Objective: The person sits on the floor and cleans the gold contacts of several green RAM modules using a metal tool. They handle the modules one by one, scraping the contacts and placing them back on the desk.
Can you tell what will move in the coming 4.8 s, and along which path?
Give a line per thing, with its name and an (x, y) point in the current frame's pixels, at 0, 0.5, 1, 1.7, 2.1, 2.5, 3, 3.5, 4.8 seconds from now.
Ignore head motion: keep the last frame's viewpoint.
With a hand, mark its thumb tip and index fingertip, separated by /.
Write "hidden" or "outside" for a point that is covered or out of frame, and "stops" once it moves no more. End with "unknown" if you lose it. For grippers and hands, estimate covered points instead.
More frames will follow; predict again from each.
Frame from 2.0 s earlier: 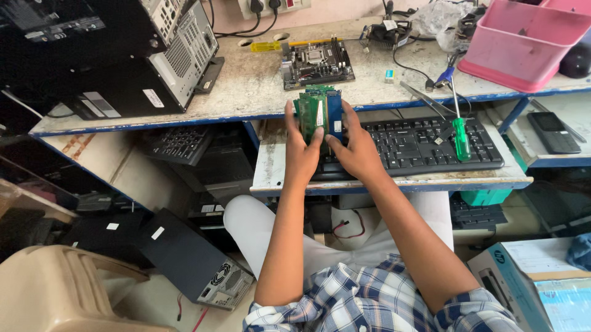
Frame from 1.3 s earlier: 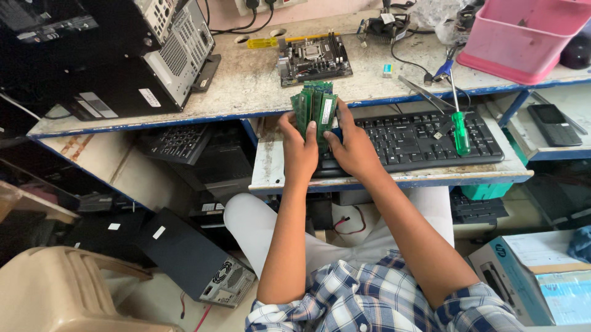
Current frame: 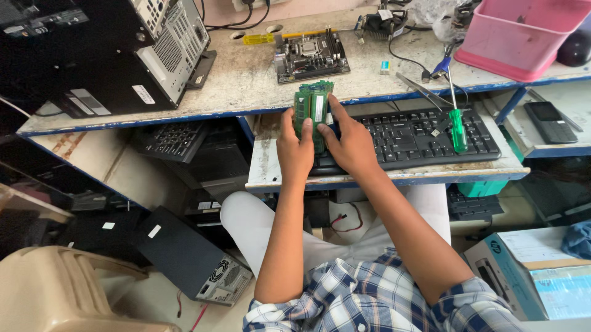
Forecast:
single green RAM module: hidden hidden (287, 127) (304, 128) (332, 141) (331, 144) (345, 153) (344, 152) (344, 157)
metal tweezers: (421, 90) (421, 90) (421, 90) (410, 81) (416, 70) (387, 83) (375, 112) (398, 123) (391, 140)
left hand: (309, 120)/(296, 110) (298, 120)/(294, 111) (284, 119)/(288, 119) (299, 120)/(295, 127) (330, 132)/(332, 126) (329, 125)/(342, 131) (345, 134)/(348, 149) (343, 132)/(346, 135) (343, 134)/(346, 137)
right hand: (320, 127)/(333, 92) (317, 128)/(333, 98) (323, 122)/(337, 100) (419, 96)/(425, 77) (425, 90)/(425, 80) (391, 100)/(373, 98) (389, 110)/(371, 102) (369, 124)/(364, 112) (360, 151)/(362, 134)

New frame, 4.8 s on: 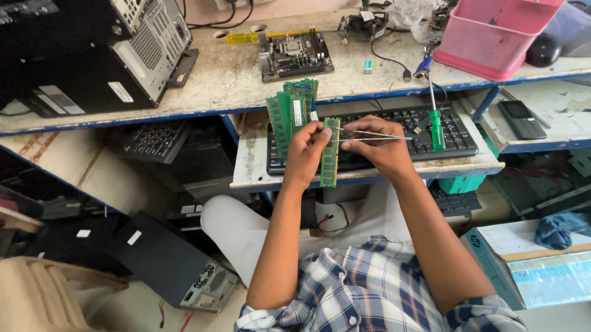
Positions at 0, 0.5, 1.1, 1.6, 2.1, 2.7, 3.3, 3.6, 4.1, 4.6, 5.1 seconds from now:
metal tweezers: (374, 136) (375, 137) (375, 142) (374, 143) (373, 143) (380, 138) (369, 144) stops
left hand: (329, 130)/(331, 134) (324, 126)/(326, 142) (327, 128)/(326, 145) (327, 128)/(326, 145) (327, 129)/(327, 145) (326, 128)/(327, 145) (324, 127)/(326, 141) (324, 126)/(328, 140) (324, 127)/(327, 142) (324, 127)/(327, 141) (320, 124)/(326, 135)
right hand: (345, 147)/(347, 131) (345, 146)/(351, 131) (345, 146)/(352, 135) (345, 147)/(351, 135) (343, 147)/(350, 135) (352, 140)/(357, 133) (341, 152)/(348, 140) (342, 153)/(348, 140) (341, 156)/(345, 144) (342, 157)/(346, 145) (344, 159)/(349, 147)

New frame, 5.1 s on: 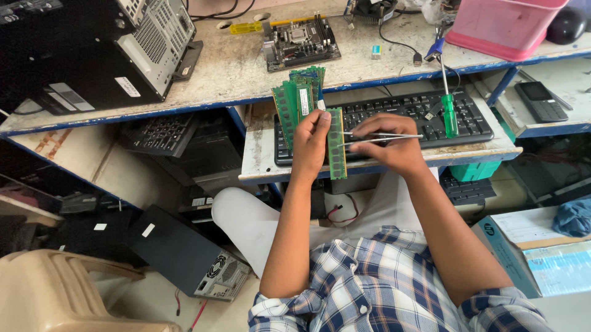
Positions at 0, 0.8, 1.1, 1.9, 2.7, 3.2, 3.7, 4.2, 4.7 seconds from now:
metal tweezers: (381, 137) (376, 145) (380, 144) (377, 148) (376, 149) (381, 137) stops
left hand: (328, 113)/(334, 125) (320, 112)/(326, 125) (319, 111)/(327, 121) (313, 110)/(323, 120) (314, 110)/(323, 121) (318, 111)/(326, 121) (330, 117)/(334, 129) stops
right hand: (353, 149)/(358, 136) (348, 161)/(352, 149) (352, 162)/(356, 149) (351, 169)/(352, 155) (354, 169)/(354, 156) (356, 151)/(359, 132) (356, 143)/(361, 128) (356, 147)/(360, 130) (356, 147)/(360, 133)

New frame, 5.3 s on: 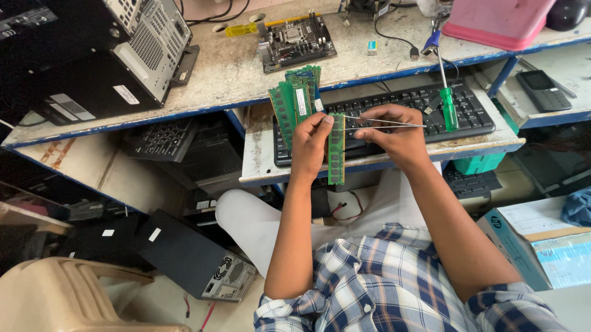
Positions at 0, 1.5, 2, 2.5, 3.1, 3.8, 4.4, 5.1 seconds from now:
single green RAM module: (336, 149) (339, 151) (343, 149) (334, 143) (337, 146) (337, 147) (330, 138) (334, 141)
left hand: (331, 116)/(334, 131) (330, 119)/(333, 135) (335, 124)/(345, 125) (333, 123)/(329, 113) (334, 125)/(330, 108) (334, 125)/(330, 107) (325, 118)/(318, 105) (330, 120)/(325, 106)
right hand: (359, 132)/(364, 118) (356, 133)/(362, 120) (359, 131)/(365, 118) (362, 127)/(369, 114) (356, 130)/(364, 117) (357, 128)/(363, 117) (353, 140)/(358, 125) (350, 140)/(355, 126)

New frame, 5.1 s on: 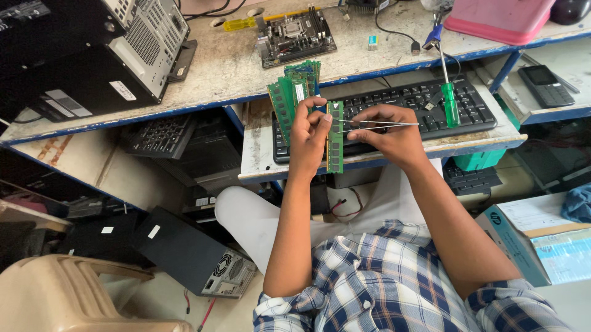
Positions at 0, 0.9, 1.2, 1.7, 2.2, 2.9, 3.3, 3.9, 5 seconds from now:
single green RAM module: (334, 137) (332, 132) (327, 130) (327, 131) (331, 121) (337, 116) (335, 124) (327, 114) (323, 116)
left hand: (330, 116)/(325, 102) (324, 113)/(319, 99) (316, 110)/(310, 99) (318, 111)/(314, 97) (318, 115)/(328, 103) (327, 116)/(337, 100) (331, 118)/(331, 97) (321, 112)/(314, 98) (315, 112)/(313, 104)
right hand: (350, 136)/(356, 122) (352, 143)/(355, 128) (349, 148)/(353, 134) (349, 149)/(353, 135) (353, 141)/(357, 127) (356, 131)/(362, 120) (352, 137)/(357, 123) (347, 149)/(351, 133) (348, 148)/(352, 134)

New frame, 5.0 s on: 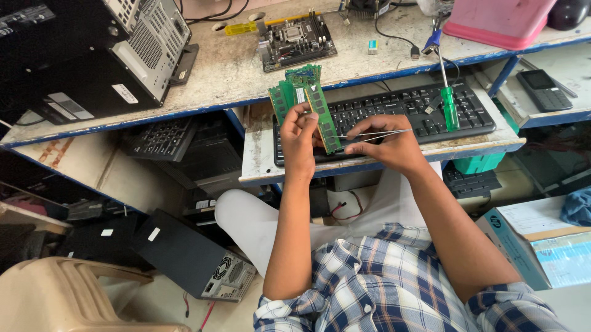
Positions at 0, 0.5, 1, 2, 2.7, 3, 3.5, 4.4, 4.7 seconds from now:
single green RAM module: (323, 119) (337, 117) (338, 114) (349, 131) (343, 127) (344, 127) (345, 129) stops
metal tweezers: (374, 135) (380, 130) (378, 130) (390, 118) (387, 120) (386, 122) (385, 123) (391, 117) (391, 117)
left hand: (315, 115)/(313, 107) (324, 117)/(333, 115) (325, 116)/(332, 118) (350, 138)/(351, 121) (343, 128)/(343, 116) (344, 129)/(343, 118) (344, 129)/(344, 118) (346, 132)/(346, 122) (347, 134)/(347, 123)
right hand: (347, 151)/(352, 137) (354, 142)/(360, 130) (352, 141)/(358, 129) (363, 123)/(370, 110) (363, 124)/(369, 110) (361, 127)/(367, 113) (359, 128)/(364, 115) (367, 120)/(373, 107) (367, 120)/(374, 107)

